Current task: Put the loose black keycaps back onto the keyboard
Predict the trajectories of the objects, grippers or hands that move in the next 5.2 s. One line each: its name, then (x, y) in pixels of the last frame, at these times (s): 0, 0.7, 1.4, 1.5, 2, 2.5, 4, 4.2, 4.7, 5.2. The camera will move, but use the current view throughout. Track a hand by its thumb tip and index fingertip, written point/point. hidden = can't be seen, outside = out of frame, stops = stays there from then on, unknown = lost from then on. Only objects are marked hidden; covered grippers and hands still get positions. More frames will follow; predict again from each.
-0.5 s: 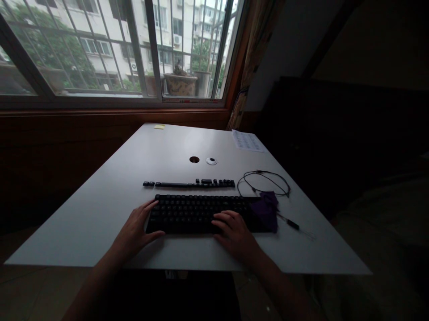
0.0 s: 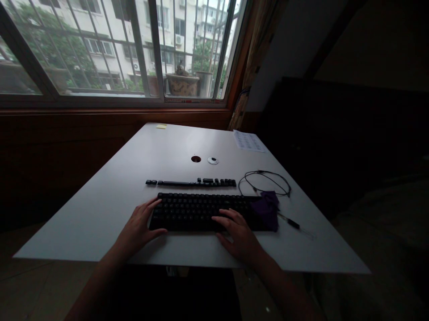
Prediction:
small black keycap: (199, 180) (199, 180) (199, 180) (199, 180) (199, 180) (199, 180) (219, 217) stops
right hand: (222, 233)/(216, 221) (224, 233)/(218, 220) (225, 230)/(217, 222) (226, 229)/(218, 220) (216, 197)/(212, 195) (202, 179)/(201, 176) (222, 219)/(219, 218) stops

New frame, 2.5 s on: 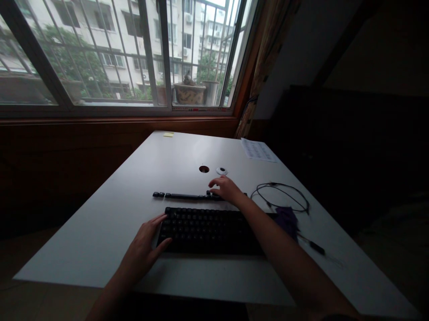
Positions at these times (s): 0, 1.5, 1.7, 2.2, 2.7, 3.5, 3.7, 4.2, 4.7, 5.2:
small black keycap: (208, 193) (232, 238) (232, 238) (231, 238) (231, 239) (232, 238) (232, 239) (232, 239) (231, 239) hidden
right hand: (211, 191)/(210, 188) (235, 241)/(232, 239) (235, 241)/(233, 239) (236, 242)/(231, 242) (237, 243)/(231, 242) (235, 243)/(230, 238) (236, 243)/(230, 239) (236, 243)/(231, 240) (236, 243)/(230, 238) (240, 254)/(231, 241)

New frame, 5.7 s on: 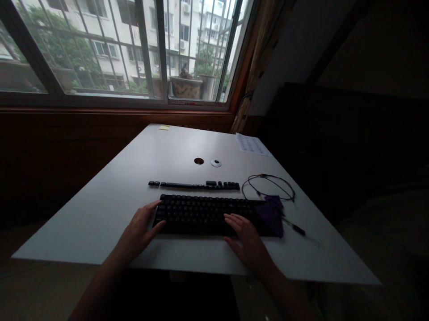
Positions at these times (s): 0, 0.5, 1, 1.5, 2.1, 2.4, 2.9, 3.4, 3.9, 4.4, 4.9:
wide black keycap: (211, 183) (211, 183) (211, 183) (211, 183) (211, 183) (211, 183) (217, 180) (236, 222) stops
right hand: (228, 236)/(225, 220) (235, 235)/(227, 225) (235, 235)/(227, 224) (248, 224)/(244, 219) (219, 179)/(217, 178) (214, 183)/(212, 179) (220, 183)/(217, 181) (238, 224)/(232, 221) stops

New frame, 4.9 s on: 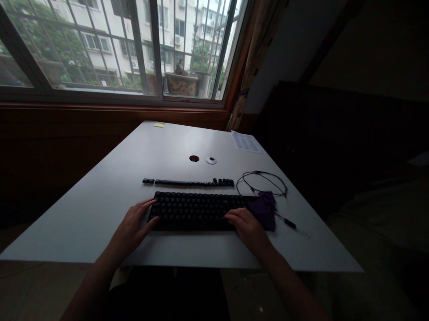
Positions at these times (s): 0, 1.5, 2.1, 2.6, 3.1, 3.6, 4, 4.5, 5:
purple cloth: (263, 210) (263, 210) (263, 210) (263, 210) (263, 210) (266, 205) (274, 204) stops
left hand: (156, 219)/(156, 202) (216, 231)/(223, 219) (169, 227)/(165, 202) stops
right hand: (231, 220)/(224, 218) (235, 232)/(229, 218) (240, 237)/(231, 222) (240, 237)/(232, 222) (240, 237)/(232, 222) (259, 212)/(260, 203) (279, 199)/(277, 198) (237, 178)/(235, 178) (216, 179)/(214, 178)

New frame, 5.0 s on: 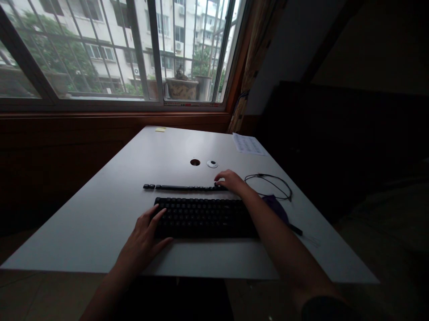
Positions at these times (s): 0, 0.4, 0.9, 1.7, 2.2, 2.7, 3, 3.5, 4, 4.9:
small black keycap: (216, 184) (215, 182) (229, 196) (247, 223) (246, 225) hidden hidden hidden hidden hidden
right hand: (217, 183)/(215, 182) (214, 182)/(213, 181) (232, 198)/(229, 196) (250, 224)/(243, 222) (249, 226)/(242, 224) (250, 236)/(246, 221) (251, 237)/(245, 223) (251, 238)/(249, 223) (256, 237)/(252, 224) (258, 238)/(250, 227)

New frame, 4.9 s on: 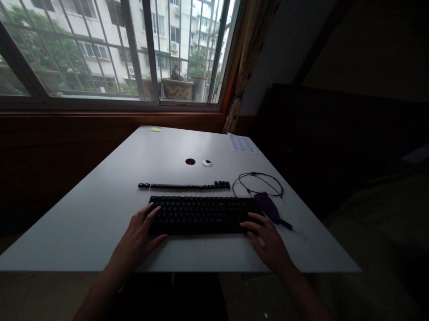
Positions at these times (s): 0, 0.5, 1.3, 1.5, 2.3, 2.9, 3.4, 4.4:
small black keycap: (217, 183) (217, 183) (217, 183) (217, 183) (214, 180) (220, 182) (252, 215) hidden
right hand: (250, 232)/(243, 222) (250, 233)/(244, 224) (222, 179)/(222, 180) (219, 180)/(219, 180) (215, 180)/(214, 180) (223, 183)/(221, 182) (255, 216)/(250, 214) (256, 230)/(251, 215)

